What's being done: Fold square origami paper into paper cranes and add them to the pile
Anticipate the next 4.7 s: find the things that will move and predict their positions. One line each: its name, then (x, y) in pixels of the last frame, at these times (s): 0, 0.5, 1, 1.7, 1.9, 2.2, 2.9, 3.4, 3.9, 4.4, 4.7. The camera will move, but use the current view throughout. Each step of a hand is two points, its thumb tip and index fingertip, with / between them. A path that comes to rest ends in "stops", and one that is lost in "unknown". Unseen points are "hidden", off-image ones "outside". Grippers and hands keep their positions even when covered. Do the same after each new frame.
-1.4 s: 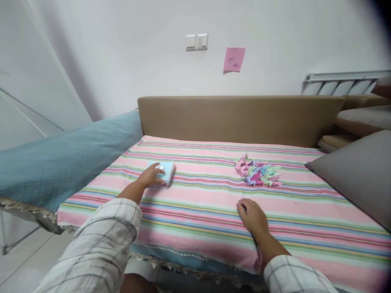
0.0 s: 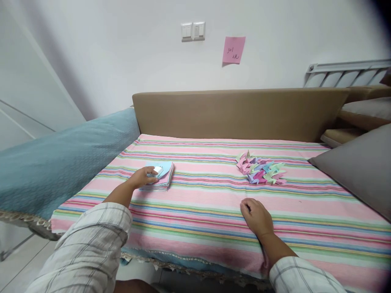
light blue square origami paper: (161, 170) (161, 169) (170, 161) (177, 166) (201, 169) (225, 201) (225, 217) (226, 218) (225, 214) (225, 212) (223, 204)
left hand: (158, 180)/(157, 176) (162, 177)/(160, 179) (161, 157)/(161, 161) (168, 162)/(170, 163) (196, 183)/(202, 178) (219, 214)/(224, 208) (224, 219)/(228, 213) (219, 230)/(226, 218) (203, 213)/(207, 212) (199, 212)/(204, 211) (203, 213)/(202, 213)
right hand: (243, 204)/(243, 208) (244, 204)/(242, 208) (244, 204)/(242, 208) (244, 203)/(242, 207) (244, 204)/(243, 207) (246, 204)/(246, 208) (250, 195)/(246, 198) (243, 214)/(235, 212) (247, 216)/(240, 216) (248, 218)/(240, 213) (245, 216)/(242, 215)

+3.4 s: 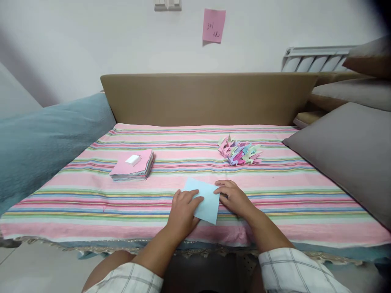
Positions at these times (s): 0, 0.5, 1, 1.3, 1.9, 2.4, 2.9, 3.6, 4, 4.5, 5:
light blue square origami paper: (202, 200) (202, 198) (203, 196) (200, 189) stops
left hand: (197, 214)/(204, 201) (182, 199)/(186, 198) (179, 199)/(183, 198) (182, 199)/(181, 199) (182, 194)/(180, 199) (181, 195)/(177, 199) (209, 225)/(210, 205) (209, 226)/(209, 204) (209, 225)/(210, 205) (210, 225)/(209, 205) (205, 224)/(206, 205)
right hand: (220, 196)/(213, 194) (225, 197)/(218, 198) (225, 199)/(218, 195) (222, 197)/(220, 196) (222, 193)/(223, 198) (221, 192)/(226, 198) (220, 193)/(220, 189) (212, 204)/(205, 199) (220, 197)/(215, 195) (226, 195)/(222, 194) (221, 197)/(221, 194)

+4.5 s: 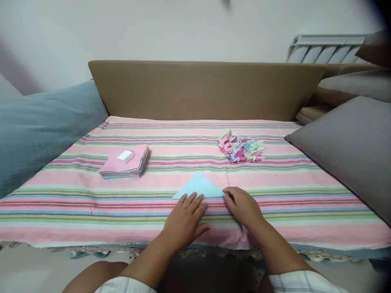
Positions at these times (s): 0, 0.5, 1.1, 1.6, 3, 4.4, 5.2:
light blue square origami paper: (198, 187) (198, 188) (198, 189) (198, 188) (199, 196) (202, 190) (204, 194)
left hand: (209, 228)/(209, 206) (205, 226)/(205, 206) (180, 201)/(181, 194) (177, 198)/(178, 191) (209, 232)/(207, 226) (192, 207)/(193, 209) (188, 207)/(189, 210)

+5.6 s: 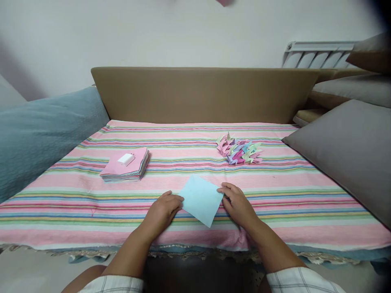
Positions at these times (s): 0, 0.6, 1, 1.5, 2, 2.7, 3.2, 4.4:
light blue square origami paper: (201, 199) (199, 195) (198, 188) stops
left hand: (181, 206)/(182, 210) (177, 202)/(181, 198) (179, 198)/(176, 199) (178, 194)/(174, 198) (183, 197)/(185, 189) (207, 227)/(206, 206) (203, 224)/(203, 203) (177, 198)/(179, 193)
right hand: (225, 197)/(217, 190) (225, 197)/(218, 196) (221, 196)/(219, 197) (221, 192)/(222, 198) (220, 192)/(223, 197) (210, 205)/(202, 195) (221, 199)/(216, 193) (223, 196)/(220, 186)

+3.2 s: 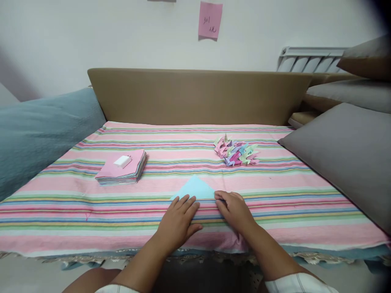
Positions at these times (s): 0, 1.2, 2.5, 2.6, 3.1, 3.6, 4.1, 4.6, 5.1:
light blue square origami paper: (195, 189) (197, 189) (199, 203) (200, 201) (201, 198) (200, 198) (199, 196) (199, 196) (197, 193)
left hand: (201, 226)/(201, 205) (175, 201)/(176, 195) (173, 202)/(181, 198) (175, 207)/(184, 202) (192, 228)/(197, 209) (183, 212)/(191, 208) (183, 212)/(190, 208) (178, 207)/(184, 199) (184, 203)/(179, 205)
right hand: (218, 201)/(213, 195) (221, 198)/(218, 188) (221, 197)/(218, 195) (221, 196)/(219, 195) (222, 197)/(220, 194) (224, 201)/(216, 194) (222, 204)/(212, 197) (219, 203)/(212, 196) (216, 198)/(217, 203)

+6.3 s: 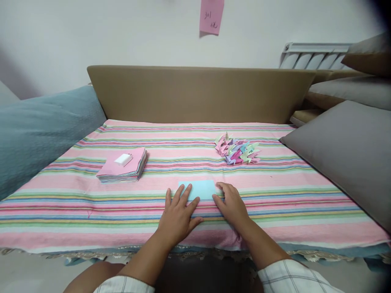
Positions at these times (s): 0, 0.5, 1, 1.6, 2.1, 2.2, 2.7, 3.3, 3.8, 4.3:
light blue square origami paper: (200, 190) (198, 190) (197, 190) (197, 191) (197, 193) (197, 194) (201, 198) (199, 198) (198, 199) (197, 190)
left hand: (201, 218)/(201, 199) (201, 218)/(200, 200) (185, 206)/(183, 204) (180, 200)/(179, 191) (178, 201)/(179, 201) (179, 203)/(180, 201) (176, 201)/(183, 196) (179, 205)/(184, 206) (176, 206)/(183, 203) (181, 204)/(178, 204)
right hand: (216, 194)/(215, 184) (208, 206)/(201, 199) (218, 201)/(215, 201) (217, 200)/(216, 191) (217, 200)/(215, 191) (217, 201)/(215, 193) (223, 199)/(215, 200) (221, 205)/(213, 205) (219, 211)/(211, 208) (219, 201)/(216, 199)

